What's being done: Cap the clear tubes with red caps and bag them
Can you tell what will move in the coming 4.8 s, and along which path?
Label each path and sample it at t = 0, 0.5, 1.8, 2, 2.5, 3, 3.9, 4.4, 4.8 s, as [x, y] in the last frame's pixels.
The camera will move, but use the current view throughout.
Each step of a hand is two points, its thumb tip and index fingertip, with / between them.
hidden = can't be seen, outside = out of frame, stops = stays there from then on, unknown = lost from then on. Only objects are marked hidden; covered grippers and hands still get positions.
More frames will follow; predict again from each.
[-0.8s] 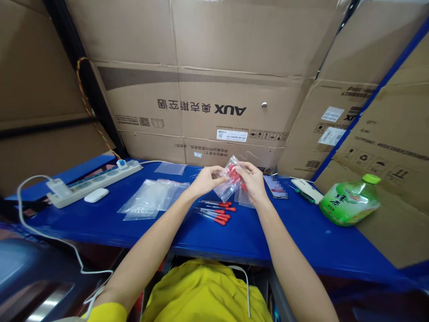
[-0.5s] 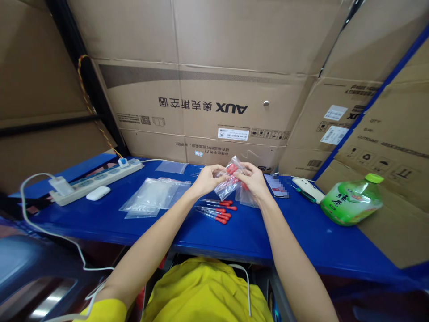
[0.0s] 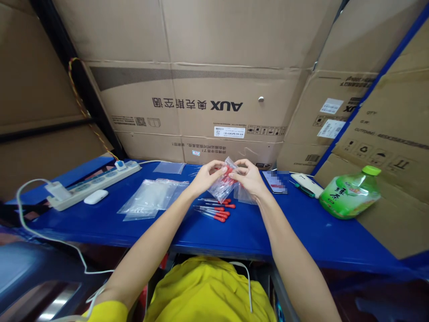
left hand: [228, 170]/[227, 167] [221, 163]/[219, 166] [227, 167]/[225, 171] [222, 163]/[219, 168] [226, 167]/[223, 170] [226, 167]/[224, 170] [226, 169]/[226, 170] [227, 168]/[226, 171] [225, 166]/[222, 170]
right hand: [228, 175]/[235, 166] [224, 173]/[226, 172] [226, 170]/[226, 172] stops

